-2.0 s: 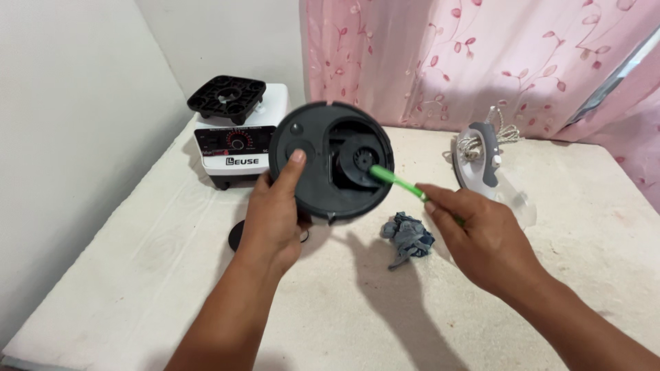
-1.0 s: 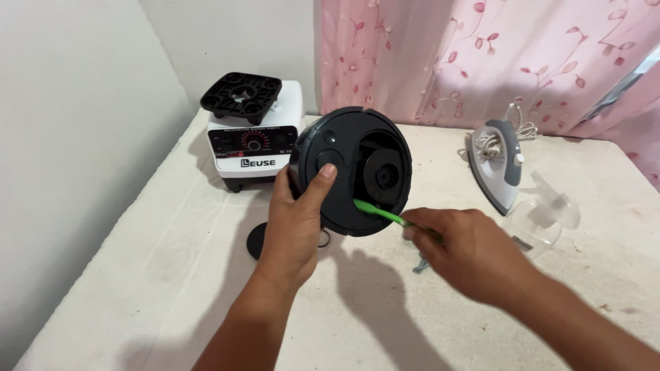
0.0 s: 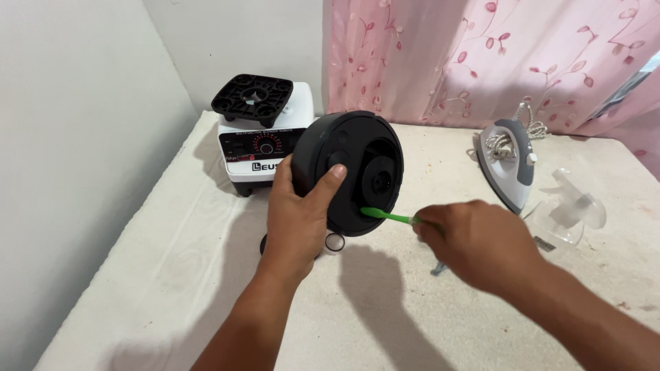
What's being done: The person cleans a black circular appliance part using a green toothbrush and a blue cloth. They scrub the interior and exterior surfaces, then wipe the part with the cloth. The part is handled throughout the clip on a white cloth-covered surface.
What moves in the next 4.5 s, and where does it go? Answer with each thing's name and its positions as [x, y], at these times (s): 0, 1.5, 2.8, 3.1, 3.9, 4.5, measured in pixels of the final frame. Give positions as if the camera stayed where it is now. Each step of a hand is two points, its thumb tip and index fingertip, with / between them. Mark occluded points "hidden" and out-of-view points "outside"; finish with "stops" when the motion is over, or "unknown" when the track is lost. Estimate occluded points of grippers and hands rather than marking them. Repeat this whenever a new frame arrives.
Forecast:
black circular appliance part: [349, 172] [328, 173] [340, 176] [343, 175] [344, 183] [346, 177]
green toothbrush: [408, 220] [377, 207] [410, 169] [395, 175] [403, 195] [420, 191]
left hand: [340, 169]/[318, 152] [297, 167]/[297, 178] [322, 167]/[310, 163] [315, 162]/[308, 170] stops
right hand: [418, 231]/[423, 232] [390, 222]/[377, 201] [432, 185]/[413, 165] [414, 195]/[394, 168] [421, 222]/[401, 189] [440, 226]/[428, 201]

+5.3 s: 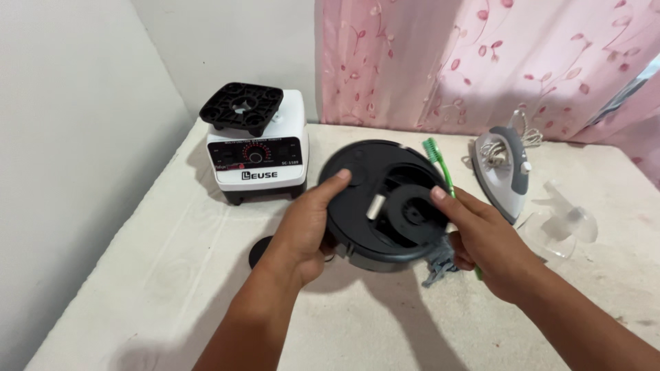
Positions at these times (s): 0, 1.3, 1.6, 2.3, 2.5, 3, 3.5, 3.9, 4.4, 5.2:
black circular appliance part: [383, 204] [339, 189] [339, 188] [332, 172] [336, 175] [334, 174] [334, 161] [322, 165] [336, 183] [319, 183]
green toothbrush: [453, 196] [399, 217] [395, 214] [386, 206] [385, 206] [388, 195] [361, 218] [403, 204] [394, 227] [392, 234]
left hand: [345, 173]/[359, 191] [326, 195]/[316, 198] [323, 196]/[316, 196] [309, 173]/[305, 169] [307, 165]/[307, 175] [298, 164]/[301, 174] [287, 148]/[290, 154] [289, 154]/[284, 156] [331, 172]/[299, 166] [303, 172]/[280, 186]
right hand: [437, 192]/[424, 207] [404, 225]/[405, 220] [402, 222]/[405, 224] [390, 215]/[393, 207] [388, 216]/[396, 218] [393, 205]/[399, 202] [366, 227]/[371, 219] [406, 215]/[416, 211] [400, 235]/[405, 231] [398, 244]/[402, 237]

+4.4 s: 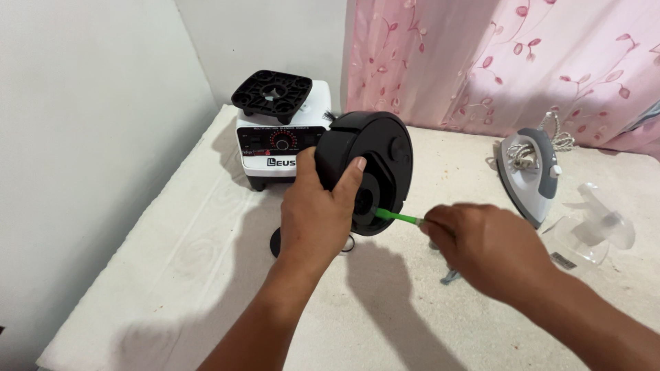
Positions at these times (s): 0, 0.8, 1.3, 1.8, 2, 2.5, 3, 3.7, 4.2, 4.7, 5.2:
black circular appliance part: [364, 172] [346, 172] [346, 169] [346, 169] [347, 169] [372, 187] [376, 193] [379, 197] [363, 183] [377, 189] [367, 179]
green toothbrush: [418, 221] [414, 228] [419, 222] [424, 222] [423, 226] [427, 192] [423, 196] [417, 190] [421, 211] [412, 196] [427, 196]
left hand: [362, 160]/[328, 154] [332, 160]/[307, 173] [319, 154]/[303, 168] [319, 153]/[306, 166] [318, 154]/[307, 168] [340, 168]/[332, 183] [344, 176]/[338, 192] [352, 174]/[342, 189] [347, 161]/[326, 178] [363, 164]/[341, 183] [349, 157]/[335, 174]
right hand: [423, 229]/[428, 226] [420, 238]/[424, 232] [423, 232]/[426, 234] [431, 234]/[429, 233] [431, 231]/[433, 235] [435, 200]/[439, 204] [429, 205]/[443, 217] [422, 201]/[437, 208] [428, 220]/[439, 230] [426, 206]/[432, 210] [435, 205]/[443, 199]

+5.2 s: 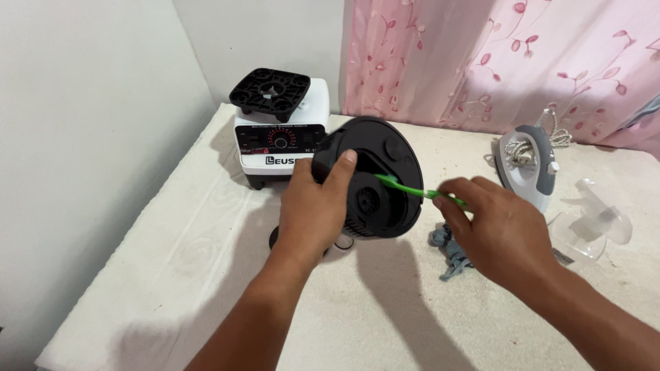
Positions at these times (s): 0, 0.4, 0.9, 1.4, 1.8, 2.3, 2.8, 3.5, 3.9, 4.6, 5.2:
black circular appliance part: [368, 177] [375, 190] [372, 190] [379, 191] [379, 191] [374, 191] [378, 187] [358, 172] [358, 165] [355, 158] [364, 170]
green toothbrush: [428, 194] [412, 185] [418, 200] [416, 194] [408, 193] [410, 202] [417, 211] [422, 219] [411, 215] [410, 219] [416, 202]
left hand: [350, 154]/[336, 172] [361, 161]/[339, 177] [357, 161]/[336, 176] [353, 166]/[342, 186] [366, 169]/[347, 171] [362, 176]/[338, 171] [364, 170]/[341, 170] [337, 156]/[324, 167] [329, 161]/[315, 161] [339, 154]/[314, 147] [347, 158]/[326, 159]
right hand: [437, 203]/[444, 197] [427, 193]/[432, 189] [426, 209]/[437, 215] [430, 200]/[438, 200] [419, 199]/[436, 223] [415, 204]/[432, 234] [418, 217]/[432, 235] [428, 230]/[443, 244] [417, 220]/[427, 249] [415, 228]/[421, 239] [419, 211]/[418, 201]

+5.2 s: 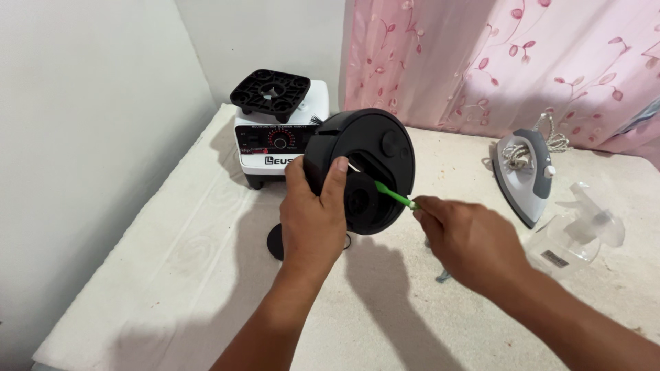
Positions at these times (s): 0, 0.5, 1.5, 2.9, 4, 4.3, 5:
black circular appliance part: [360, 171] [333, 160] [330, 191] [365, 197] [375, 213] [376, 214] [369, 197]
green toothbrush: [411, 204] [402, 240] [417, 222] [425, 194] [416, 181] [416, 188] [449, 177]
left hand: [343, 159]/[323, 160] [306, 153]/[292, 161] [298, 196]/[302, 208] [331, 193]/[331, 210] [360, 209]/[340, 203] [361, 208]/[342, 200] [345, 200]/[338, 203]
right hand: [414, 212]/[414, 202] [408, 246]/[403, 265] [423, 236]/[428, 246] [428, 199]/[450, 206] [423, 190]/[428, 189] [425, 199]/[431, 191] [459, 187]/[457, 188]

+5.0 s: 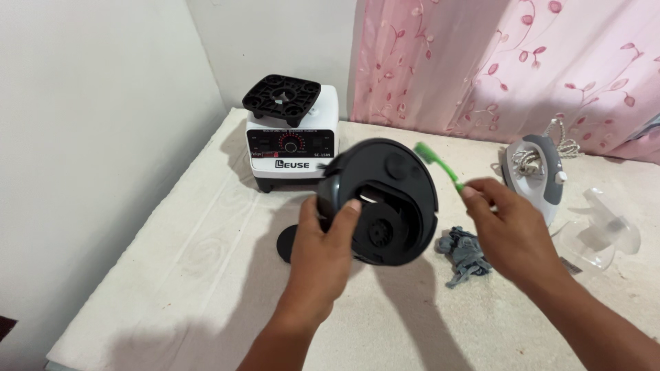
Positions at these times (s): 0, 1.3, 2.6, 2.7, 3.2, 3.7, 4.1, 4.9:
black circular appliance part: [378, 201] [389, 217] [392, 201] [397, 205] [399, 237] [397, 241] [393, 245] [390, 223]
green toothbrush: [457, 182] [407, 213] [459, 196] [467, 198] [455, 202] [455, 187] [451, 187] [460, 188]
left hand: [356, 204]/[348, 207] [374, 208]/[361, 206] [362, 201]/[354, 199] [370, 206]/[353, 197] [373, 202]/[359, 200] [381, 206]/[364, 198] [379, 212]/[360, 196] [373, 201]/[351, 180]
right hand: [467, 192]/[466, 193] [415, 222]/[418, 219] [452, 206]/[445, 218] [449, 209]/[441, 227] [456, 214]/[456, 208] [461, 194]/[466, 187] [452, 194]/[462, 195] [472, 181]/[457, 202]

